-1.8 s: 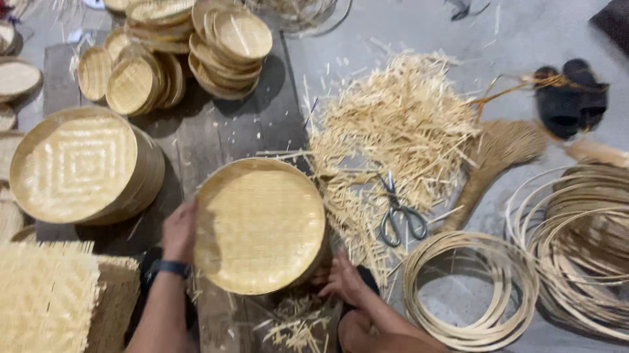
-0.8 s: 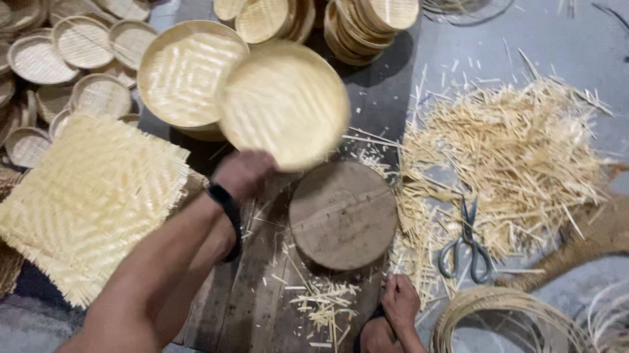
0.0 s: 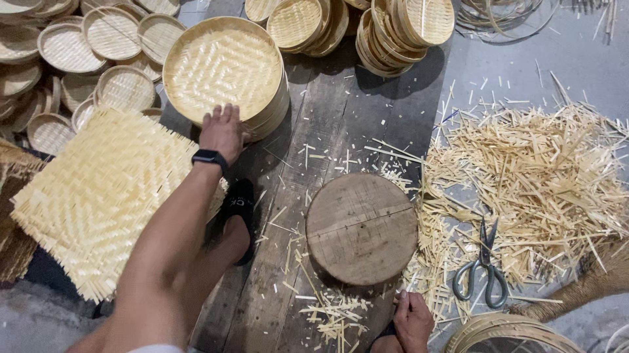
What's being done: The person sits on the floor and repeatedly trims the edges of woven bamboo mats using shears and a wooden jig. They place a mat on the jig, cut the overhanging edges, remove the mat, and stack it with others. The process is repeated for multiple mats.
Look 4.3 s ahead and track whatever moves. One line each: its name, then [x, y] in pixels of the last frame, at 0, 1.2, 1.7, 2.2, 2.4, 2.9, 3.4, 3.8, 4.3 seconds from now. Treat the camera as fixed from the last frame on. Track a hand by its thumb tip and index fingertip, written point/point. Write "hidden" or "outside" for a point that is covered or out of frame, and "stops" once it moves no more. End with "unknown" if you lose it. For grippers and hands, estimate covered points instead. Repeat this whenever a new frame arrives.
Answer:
round woven bamboo tray: [222, 71] [232, 91] stops
woven bamboo mat: [106, 196] [366, 232] [361, 222] [399, 248] [398, 226] [353, 217] [344, 210] [366, 228] [366, 228]
thin bamboo hoop: hidden hidden hidden hidden hidden hidden hidden outside [497, 311]
left hand: [246, 136]/[234, 106] [346, 302]/[357, 283] [305, 215]/[296, 210] [366, 277]/[370, 275] [342, 256]/[344, 252] [297, 214]/[284, 207] [300, 206]/[278, 183] [307, 195]/[291, 172] [429, 206]/[434, 235]
right hand: [403, 290]/[402, 294] [413, 256]/[413, 258] [404, 255]/[426, 246] [362, 262]/[369, 236] [360, 262]/[368, 234] [388, 265]/[403, 241] outside outside [620, 246]/[598, 241]

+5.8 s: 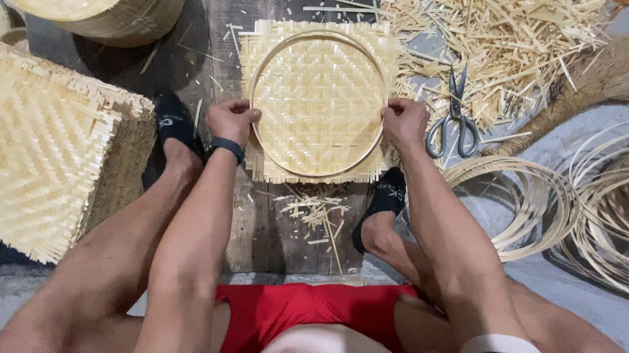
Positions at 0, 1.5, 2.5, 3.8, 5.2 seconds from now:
left hand: [256, 115]/[248, 104] [320, 53]/[316, 25] [324, 36]/[323, 39] [260, 68]/[266, 94] [227, 89]/[242, 91]
right hand: [385, 107]/[389, 103] [316, 177]/[301, 131] [368, 48]/[369, 52] [284, 145]/[283, 105] [398, 88]/[377, 94]

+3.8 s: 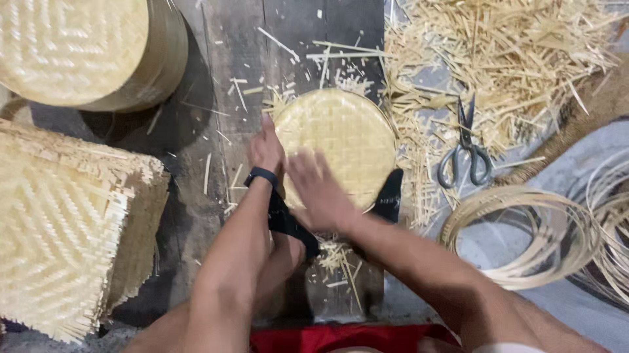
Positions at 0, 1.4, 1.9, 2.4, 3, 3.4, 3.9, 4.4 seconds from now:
woven bamboo mat: [334, 149] [324, 150] [333, 165] [335, 176] [337, 174] [331, 177] [346, 171] [340, 167]
round wooden jig: hidden hidden [336, 161] [337, 171] [337, 173] [331, 175] [346, 170] [340, 169]
thin bamboo hoop: [334, 152] [324, 150] [336, 163] [337, 173] [337, 174] [331, 176] [346, 171] [341, 168]
metal shears: [465, 142] [465, 142] [465, 142] [465, 142] [463, 144] [457, 160] [431, 157] [406, 148]
left hand: [266, 116]/[272, 137] [235, 141]/[248, 138] [266, 145]/[266, 141] [314, 186]/[281, 156] [303, 100]/[296, 100] [318, 111]/[305, 109] [364, 145]/[323, 124] [370, 191]/[361, 143]
right hand: [297, 197]/[293, 157] [408, 128]/[386, 132] [409, 143]/[392, 158] [351, 165]/[350, 129] [447, 167]/[479, 156] [442, 176]/[447, 178] [427, 172]/[446, 154] [422, 163]/[431, 156]

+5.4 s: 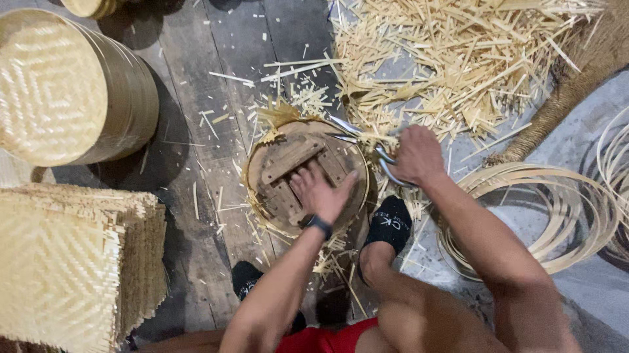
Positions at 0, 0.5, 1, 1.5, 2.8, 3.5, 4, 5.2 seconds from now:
metal shears: [371, 142] [369, 142] [370, 140] [359, 138] [367, 144] [379, 151] [379, 148] [365, 141]
left hand: [352, 181]/[312, 162] [351, 201]/[321, 166] [345, 218]/[328, 175] [340, 221]/[326, 177] [341, 202]/[313, 160] [323, 226]/[330, 173] [336, 203]/[305, 167] [332, 222]/[326, 181]
right hand: [379, 159]/[406, 154] [388, 144]/[397, 138] [385, 155]/[403, 132] [383, 152]/[399, 147] [374, 154]/[398, 144] [382, 151]/[398, 148] [396, 155]/[404, 144] [396, 150]/[404, 148]

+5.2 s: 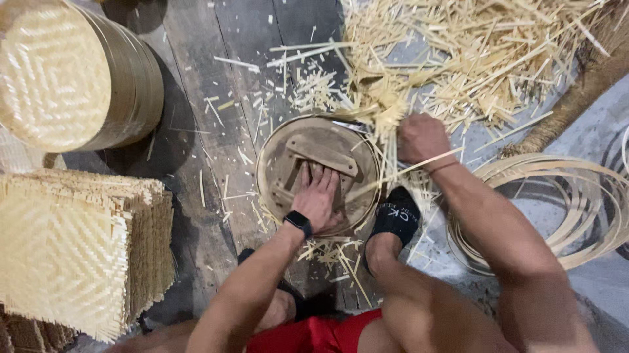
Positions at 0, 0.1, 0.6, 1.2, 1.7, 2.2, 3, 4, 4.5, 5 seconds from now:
woven bamboo mat: [318, 175] [318, 176] [316, 177] [306, 174] [305, 176] [309, 181] [311, 180] [311, 180] [316, 184] [310, 183]
round wooden jig: [318, 175] [318, 176] [316, 177] [306, 174] [305, 176] [309, 181] [311, 180] [311, 180] [316, 184] [310, 183]
thin bamboo hoop: [318, 175] [318, 176] [316, 177] [306, 174] [305, 176] [309, 181] [311, 180] [311, 180] [316, 184] [310, 183]
metal shears: [374, 129] [381, 133] [379, 130] [362, 130] [379, 117] [378, 123] [453, 126] [440, 109] stops
left hand: [337, 212]/[332, 170] [333, 207]/[335, 171] [317, 219]/[335, 182] [349, 182]/[311, 146] [340, 201]/[322, 154] [331, 220]/[337, 173] [309, 128]/[302, 114] [378, 161]/[378, 162] [329, 129]/[325, 130] [289, 121]/[284, 123]
right hand: [406, 139]/[414, 138] [405, 141]/[416, 141] [400, 146]/[412, 132] [377, 145]/[401, 125] [397, 141]/[413, 133] [392, 145]/[409, 133] [448, 146]/[463, 145] [436, 134]/[459, 126] [360, 175]/[365, 172] [363, 184]/[371, 183]

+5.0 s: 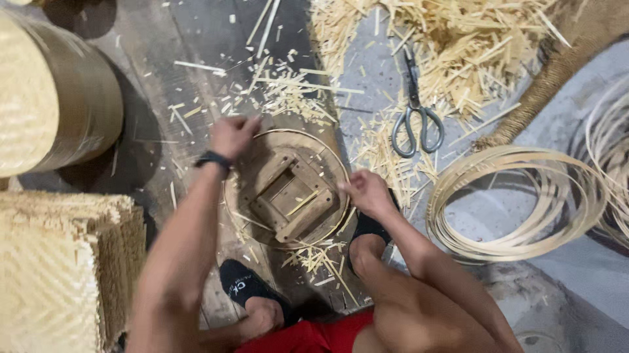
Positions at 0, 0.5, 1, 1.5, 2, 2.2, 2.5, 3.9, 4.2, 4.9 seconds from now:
woven bamboo mat: [288, 188] [288, 176] [292, 158] [290, 157] [277, 146] [283, 149] [268, 156] [58, 69] outside outside
round wooden jig: [288, 188] [288, 176] [292, 158] [290, 157] [278, 156] [276, 162] [403, 130] [268, 172] [276, 168] [276, 167]
thin bamboo hoop: [288, 188] [288, 176] [292, 158] [290, 157] [277, 146] [283, 149] [268, 156] [58, 69] outside outside
left hand: [262, 125]/[257, 127] [233, 149]/[229, 147] [259, 204]/[260, 208] [280, 214]/[277, 217] [232, 194]/[240, 189] [224, 188]/[242, 186] [231, 185]/[221, 180] [106, 157]/[119, 145] [33, 138]/[41, 127] [68, 141]/[52, 123]
right hand: [342, 184]/[350, 183] [350, 170]/[352, 163] [351, 170]/[355, 170] [344, 182]/[353, 181] [289, 219]/[300, 183] [281, 219]/[303, 190] [437, 171]/[427, 143] [353, 160]/[336, 170] [345, 178]/[343, 194] [347, 176]/[344, 194]

